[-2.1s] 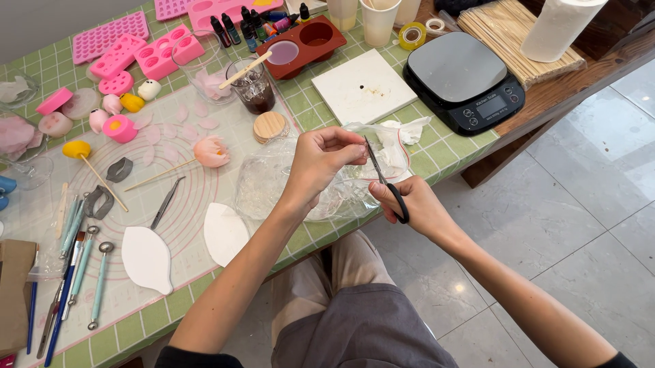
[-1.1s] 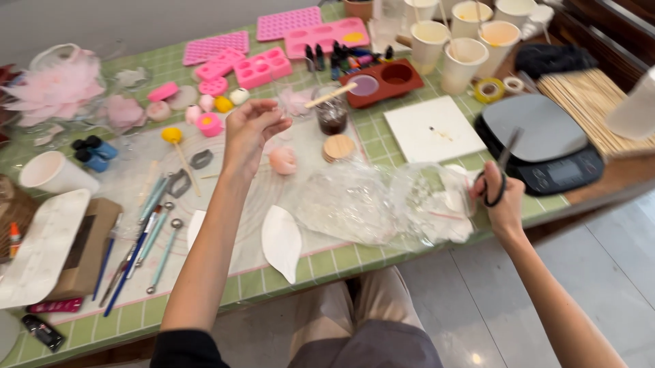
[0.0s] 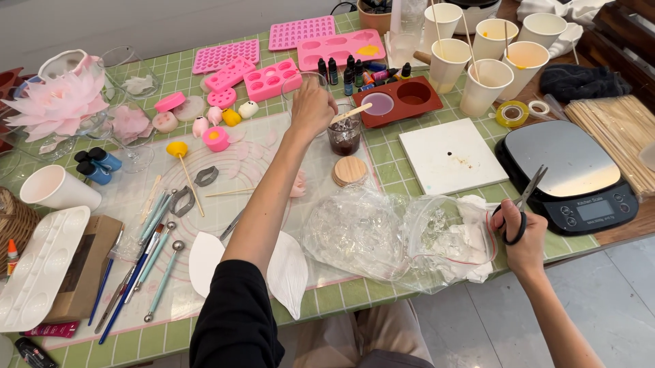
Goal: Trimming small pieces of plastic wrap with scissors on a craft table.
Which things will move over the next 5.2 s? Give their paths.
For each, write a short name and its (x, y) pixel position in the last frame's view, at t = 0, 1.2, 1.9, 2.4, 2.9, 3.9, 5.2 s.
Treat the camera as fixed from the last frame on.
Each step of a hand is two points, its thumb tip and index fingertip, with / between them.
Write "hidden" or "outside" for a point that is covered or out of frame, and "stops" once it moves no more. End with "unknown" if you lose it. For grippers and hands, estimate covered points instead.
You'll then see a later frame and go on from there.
small clear plastic piece: hidden hidden hidden hidden (455, 214) (459, 218) (448, 228)
left hand: (329, 112)/(334, 113) (462, 206)/(475, 211) (429, 220)/(443, 217) (427, 218)/(439, 213) (434, 209)/(443, 208) (449, 215)/(463, 209) (444, 233)/(450, 219)

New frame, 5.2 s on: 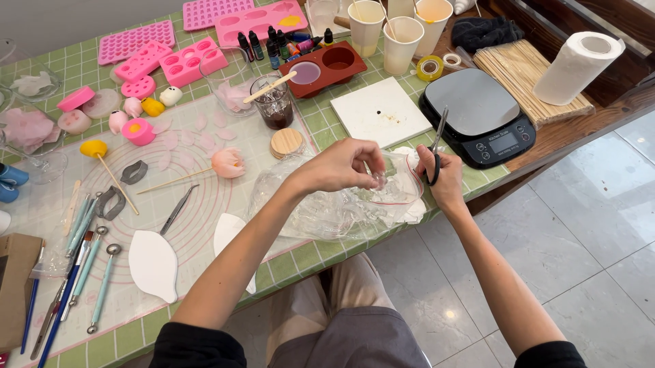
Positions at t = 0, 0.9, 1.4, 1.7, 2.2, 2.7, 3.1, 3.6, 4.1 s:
black-handled scissors: (434, 151) (406, 196) (405, 199) (406, 197) (403, 202) (400, 201) (398, 201) (405, 200) (395, 199)
small clear plastic piece: (379, 181) (391, 151) (397, 163) (397, 162) (390, 162) (381, 166) (380, 168) (384, 152) (391, 155)
left hand: (376, 186)/(380, 173) (386, 158)/(387, 144) (394, 170)/(396, 155) (390, 164)/(391, 158) (382, 166)/(383, 162) (383, 172)/(377, 162) (381, 171)/(381, 160) (377, 149)/(383, 134) (385, 157)/(383, 149)
right hand: (421, 148)/(421, 173) (401, 193)/(396, 229) (390, 205)/(396, 223) (390, 201)/(407, 229) (386, 209)/(414, 239) (399, 195)/(405, 240) (387, 201)/(406, 236) (402, 196)/(407, 237) (390, 202)/(385, 228)

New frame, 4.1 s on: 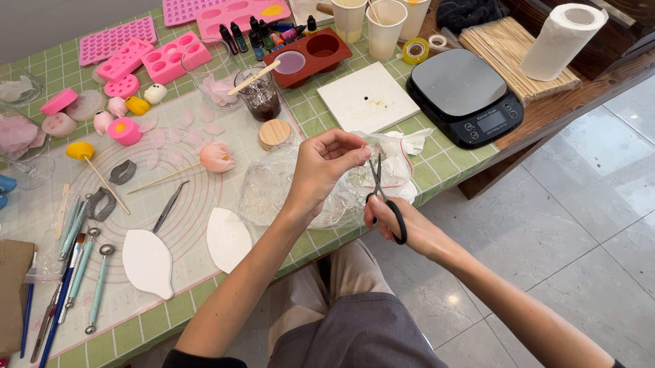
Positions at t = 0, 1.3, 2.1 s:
small clear plastic piece: (372, 150) (367, 160) (362, 160)
right hand: (373, 197)/(372, 224) (373, 198)/(385, 230) (385, 187)/(392, 230)

